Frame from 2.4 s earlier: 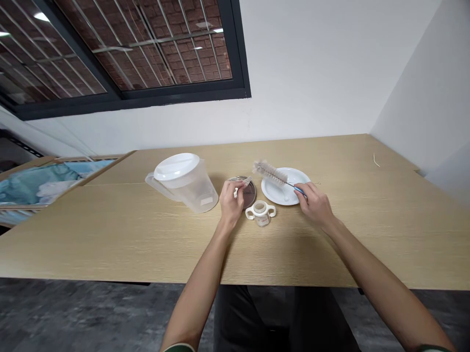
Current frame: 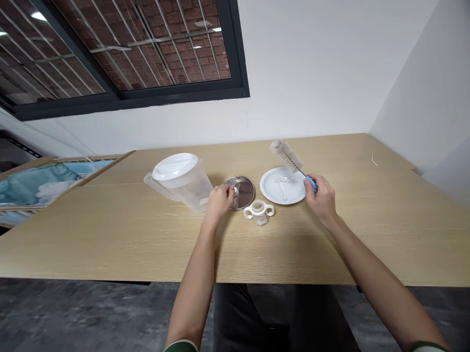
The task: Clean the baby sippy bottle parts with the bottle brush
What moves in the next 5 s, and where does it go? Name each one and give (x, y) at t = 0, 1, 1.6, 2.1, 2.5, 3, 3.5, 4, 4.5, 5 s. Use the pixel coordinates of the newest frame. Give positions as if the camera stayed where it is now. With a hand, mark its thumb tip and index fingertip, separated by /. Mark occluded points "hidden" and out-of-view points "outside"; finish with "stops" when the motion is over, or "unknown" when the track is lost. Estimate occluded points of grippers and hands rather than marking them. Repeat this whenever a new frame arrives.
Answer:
blue-handled bottle brush: (295, 165) (324, 151) (326, 169) (313, 182) (313, 191) stops
thin wire straw brush: hidden hidden hidden hidden (301, 181) (301, 178) (299, 166) (269, 161) (275, 163) (273, 165)
clear weighted straw assembly: (281, 191) (281, 191) (281, 191) (281, 191) (280, 192) (282, 166) (249, 171) (234, 178) (235, 183) (234, 188)
left hand: (232, 188)/(232, 196) (276, 182)/(271, 185) (279, 182)/(271, 189) (283, 189)/(278, 190) (282, 192)/(282, 193) (280, 171)/(278, 176) (252, 172)/(254, 172) (240, 176)/(241, 175) (238, 179)/(237, 175) (233, 180)/(237, 175)
right hand: (307, 182)/(305, 178) (325, 172)/(323, 169) (328, 179)/(325, 176) (314, 196)/(313, 192) (315, 180)/(312, 179) (316, 177)/(311, 177) (317, 153)/(317, 150) (286, 125)/(285, 119) (288, 127)/(288, 124) (284, 130)/(284, 126)

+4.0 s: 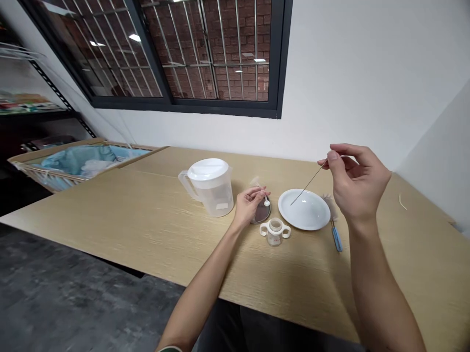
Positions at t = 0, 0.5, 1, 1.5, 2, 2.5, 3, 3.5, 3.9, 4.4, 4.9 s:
thin wire straw brush: (308, 184) (311, 187) (308, 188) (298, 179) (290, 182) (280, 186) (273, 190) (273, 190) (274, 191) (274, 191) (285, 185)
clear weighted straw assembly: (260, 191) (258, 195) (256, 200) (261, 194) (268, 200) (271, 201) (270, 201) (266, 197) (265, 197) (268, 201) (268, 202)
left hand: (266, 191)/(265, 189) (262, 192)/(260, 188) (257, 192)/(260, 188) (269, 199)/(262, 188) (274, 206)/(270, 195) (276, 208)/(273, 194) (274, 206)/(272, 193) (270, 203)/(268, 190) (269, 203)/(265, 192) (271, 208)/(269, 195) (271, 208)/(269, 195)
right hand: (333, 155)/(331, 149) (332, 156)/(331, 153) (326, 158)/(326, 154) (330, 158)/(330, 154) (314, 164)/(313, 161) (290, 177)/(286, 171) (279, 180)/(275, 177) (269, 189)/(263, 188) (270, 187)/(263, 187) (282, 181)/(276, 178) (304, 169)/(300, 165)

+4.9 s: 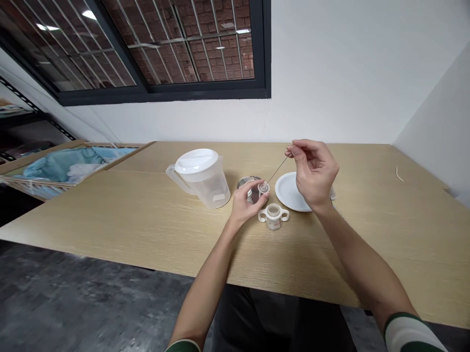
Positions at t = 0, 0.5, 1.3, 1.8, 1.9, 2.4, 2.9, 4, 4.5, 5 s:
thin wire straw brush: (278, 169) (276, 171) (262, 178) hidden hidden hidden (271, 172) (277, 169) hidden hidden
right hand: (296, 149)/(292, 145) (296, 151)/(291, 145) (266, 169)/(262, 168) (262, 174)/(257, 175) (262, 174)/(256, 175) (269, 167)/(262, 169) (280, 160)/(274, 159) (292, 155)/(286, 150) (262, 177)/(253, 179) (267, 173)/(258, 176)

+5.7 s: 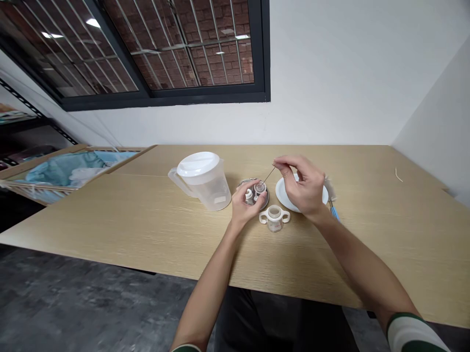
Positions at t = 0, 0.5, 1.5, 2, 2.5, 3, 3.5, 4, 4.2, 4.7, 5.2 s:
blue-handled bottle brush: (331, 202) (331, 202) (331, 202) (331, 202) (331, 202) (331, 202) (331, 202) (339, 202) (341, 195) (361, 162) (325, 188)
thin wire straw brush: (268, 175) (285, 162) (295, 157) (301, 154) (318, 149) (322, 194) (312, 196) stops
sippy bottle with white handles: (275, 218) (275, 218) (275, 218) (275, 218) (275, 218) (275, 218) (275, 217) (276, 216) (276, 216) (262, 193) (258, 189)
clear weighted straw assembly: (260, 188) (251, 183) (257, 189) (258, 190) (258, 188) (258, 188) (258, 188) (258, 188) (258, 188) hidden hidden
left hand: (263, 193)/(260, 181) (255, 184)/(249, 177) (258, 186)/(254, 183) (254, 186)/(250, 181) (246, 182)/(250, 192) (260, 192)/(261, 200) (279, 222)/(271, 209) (280, 229)/(271, 216) (279, 226)/(271, 214) (271, 200)/(263, 187) (264, 192)/(255, 178)
right hand: (280, 166)/(273, 165) (315, 148)/(312, 140) (328, 142)/(321, 135) (332, 141)/(327, 132) (337, 137)/(335, 135) (332, 179)/(331, 178) (332, 186)/(332, 183) (329, 208)/(335, 213) (337, 200)/(340, 207) (360, 178)/(357, 175) (332, 196)/(326, 189)

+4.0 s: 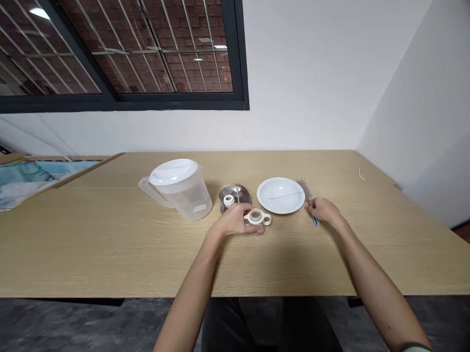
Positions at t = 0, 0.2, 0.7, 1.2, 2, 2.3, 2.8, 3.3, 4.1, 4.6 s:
blue-handled bottle brush: (310, 200) (312, 194) (321, 165) (288, 187) (284, 199) (284, 200) (283, 201) (285, 203) (281, 200) (281, 202)
sippy bottle with white handles: (257, 220) (257, 219) (242, 198) (238, 194) (241, 197) (242, 199) stops
left hand: (262, 232)/(253, 220) (261, 229)/(253, 218) (251, 204)/(244, 192) (245, 197)/(235, 184) (243, 198)/(242, 188) (243, 200)/(247, 190) stops
right hand: (307, 208)/(312, 212) (313, 200)/(317, 206) (329, 179)/(327, 176) (306, 196)/(302, 191) (299, 204)/(295, 199) (300, 203)/(296, 199) (300, 204)/(296, 201) (300, 206)/(298, 214) (301, 206)/(294, 201) (298, 207)/(299, 215)

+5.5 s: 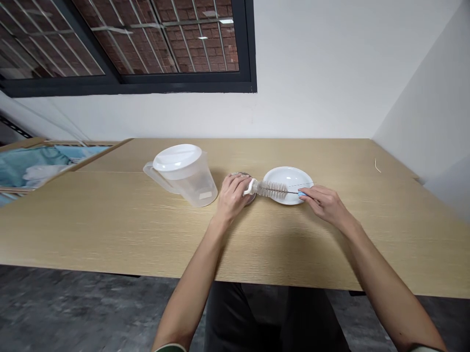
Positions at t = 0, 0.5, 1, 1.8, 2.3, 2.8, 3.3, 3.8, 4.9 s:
right hand: (303, 198)/(297, 193) (303, 198)/(301, 185) (312, 195)/(304, 188) (305, 197)/(301, 194) (301, 196)/(298, 197) (303, 198)/(298, 195) (302, 196)/(300, 200) (311, 193)/(307, 189) (306, 194)/(303, 195)

